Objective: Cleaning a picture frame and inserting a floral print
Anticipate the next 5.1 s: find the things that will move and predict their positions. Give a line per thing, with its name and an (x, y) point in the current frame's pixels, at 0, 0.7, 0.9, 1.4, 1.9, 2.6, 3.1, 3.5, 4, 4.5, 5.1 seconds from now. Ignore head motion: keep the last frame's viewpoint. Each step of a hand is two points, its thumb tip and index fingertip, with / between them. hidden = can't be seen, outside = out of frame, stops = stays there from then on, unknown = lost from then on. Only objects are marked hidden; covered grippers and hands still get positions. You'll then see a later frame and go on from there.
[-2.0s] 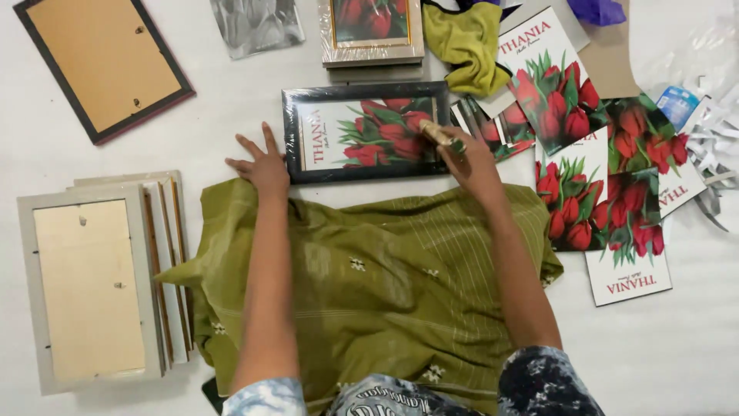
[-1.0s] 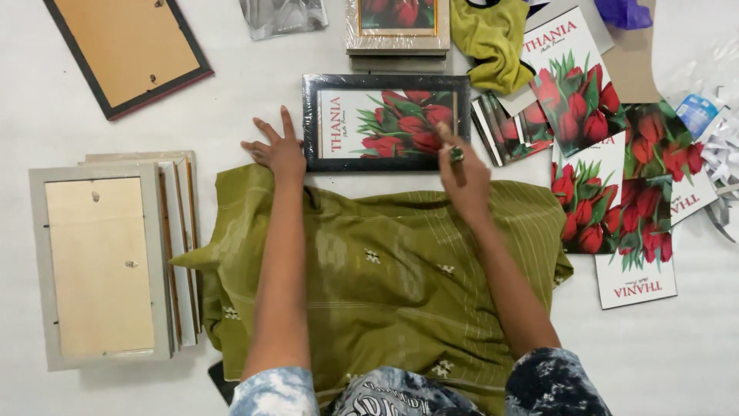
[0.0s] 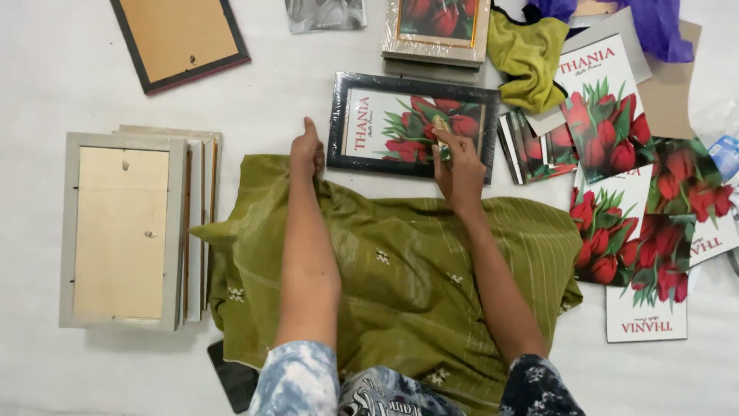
wooden paintbrush with green-tipped handle: (442, 138) (407, 165) (411, 165) (409, 163) (423, 155) (410, 142) (365, 160) (345, 174) (346, 147) (361, 123) (400, 73)
left hand: (303, 120)/(318, 146) (310, 109)/(312, 132) (315, 112)/(308, 125) (328, 127)/(312, 139) (338, 123)/(310, 128) (338, 114)/(317, 131) (332, 120)/(320, 130) (328, 116)/(312, 125) (327, 119)/(312, 126) (341, 119)/(323, 123) (342, 123)/(327, 129)
right hand: (434, 148)/(432, 133) (413, 161)/(417, 164) (417, 160)/(419, 162) (415, 155)/(417, 156) (423, 153)/(431, 152) (405, 143)/(400, 132) (358, 163)/(355, 148) (343, 183)/(334, 171) (346, 149)/(339, 132) (353, 130)/(363, 125) (385, 61)/(403, 66)

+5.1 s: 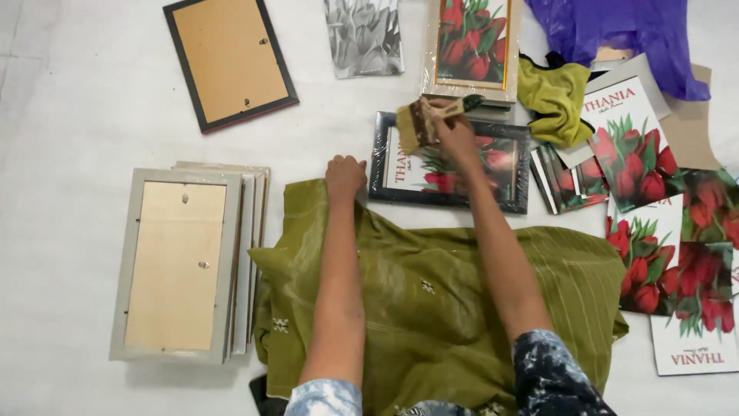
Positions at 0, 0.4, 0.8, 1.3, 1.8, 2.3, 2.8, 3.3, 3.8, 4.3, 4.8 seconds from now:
wooden paintbrush with green-tipped handle: (431, 119) (542, 136) (422, 167) (552, 171) (481, 199) (531, 197) (526, 191) (518, 182) (517, 185) stops
left hand: (366, 163)/(350, 168) (371, 164)/(354, 168) (370, 165)/(352, 169) (369, 166)/(351, 170) (367, 165)/(348, 171) (377, 174)/(353, 171) (245, 356)/(242, 365) (278, 385)/(241, 380) (280, 377)/(243, 379) (292, 376)/(285, 354) (273, 379)/(239, 384)
right hand: (420, 109)/(432, 113) (542, 129)/(545, 137) (410, 167)/(410, 156) (548, 168)/(550, 160) (484, 198)/(490, 196) (537, 194)/(537, 186) (525, 187)/(524, 176) (519, 179)/(521, 169) stops

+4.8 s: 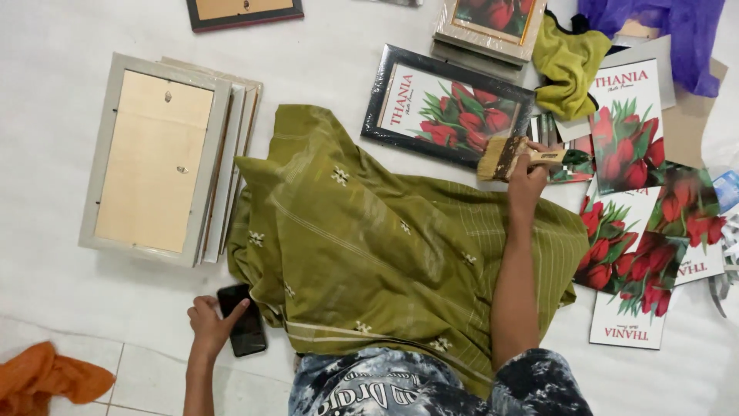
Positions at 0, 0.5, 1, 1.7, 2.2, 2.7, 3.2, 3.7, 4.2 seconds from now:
wooden paintbrush with green-tipped handle: (521, 158) (519, 156) (550, 137) (555, 94) (472, 115) (430, 112) (438, 59) (474, 101) (535, 157)
left hand: (245, 303)/(211, 303) (247, 302)/(215, 300) (301, 181)/(288, 181) (370, 93)/(356, 107) (377, 100)/(362, 107) (379, 104)/(357, 102) stops
right hand: (525, 155)/(528, 144) (523, 152)/(525, 141) (549, 141)/(552, 133) (554, 86)/(563, 100) (464, 120)/(462, 115) (432, 123)/(426, 113) (439, 68)/(431, 51) (465, 95)/(470, 97) (532, 157)/(529, 168)

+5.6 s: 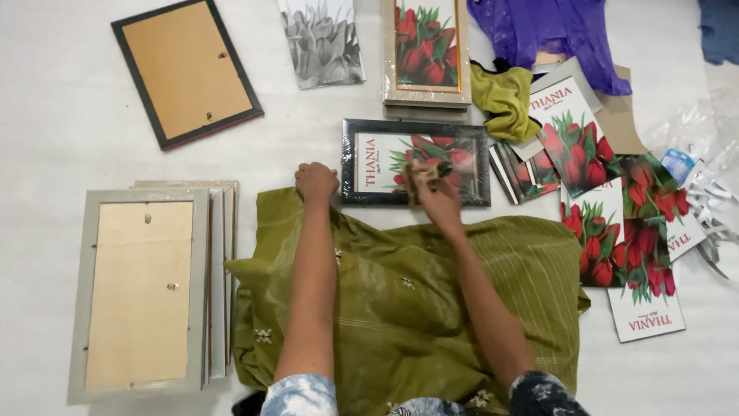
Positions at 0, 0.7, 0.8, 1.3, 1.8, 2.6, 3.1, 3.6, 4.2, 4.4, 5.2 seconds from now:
wooden paintbrush with green-tipped handle: (424, 177) (502, 163) (510, 162) (422, 186) (470, 178) (457, 180) (510, 169) (427, 188) (470, 171) (437, 189) (488, 136)
right hand: (417, 173)/(414, 174) (504, 168)/(508, 163) (510, 173)/(517, 161) (416, 184)/(411, 188) (464, 181)/(462, 179) (451, 181)/(450, 188) (509, 163)/(507, 164) (425, 191)/(429, 186) (472, 172)/(468, 165) (434, 184)/(434, 179) (484, 132)/(481, 128)

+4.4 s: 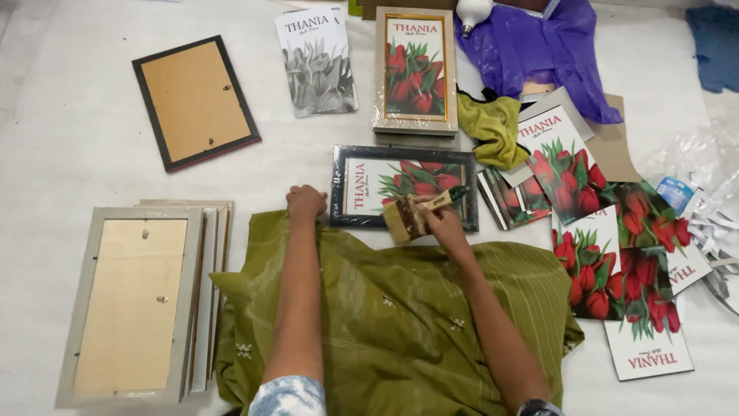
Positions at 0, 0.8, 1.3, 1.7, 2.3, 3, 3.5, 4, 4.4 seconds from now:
wooden paintbrush with green-tipped handle: (418, 213) (466, 162) (365, 181) (333, 184) (487, 192) (375, 211) (468, 193) (396, 205) (448, 211)
right hand: (414, 208)/(416, 203) (462, 158)/(460, 154) (369, 188)/(364, 181) (336, 189)/(342, 184) (483, 200)/(494, 207) (366, 209)/(373, 210) (463, 194)/(468, 197) (391, 210)/(397, 210) (436, 211)/(443, 214)

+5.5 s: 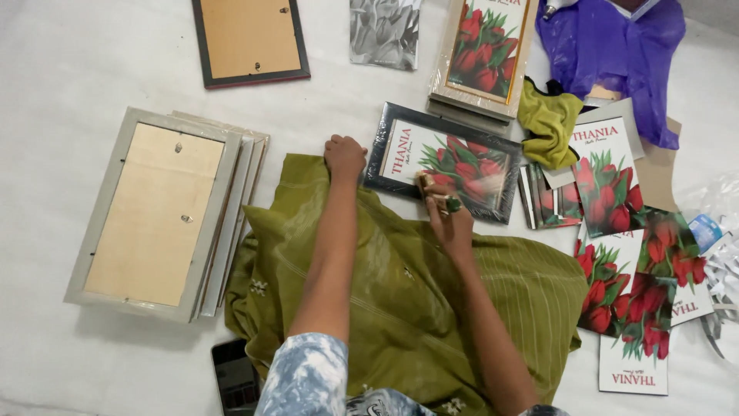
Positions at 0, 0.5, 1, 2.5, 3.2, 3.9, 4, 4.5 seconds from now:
wooden paintbrush with green-tipped handle: (438, 195) (497, 200) (499, 196) (436, 189) (482, 193) (422, 182) (433, 185) (510, 198)
right hand: (426, 200)/(426, 191) (491, 200)/(493, 193) (495, 191)/(501, 194) (428, 197)/(430, 197) (480, 192)/(482, 203) (411, 185)/(410, 178) (423, 184)/(423, 174) (498, 194)/(500, 202)

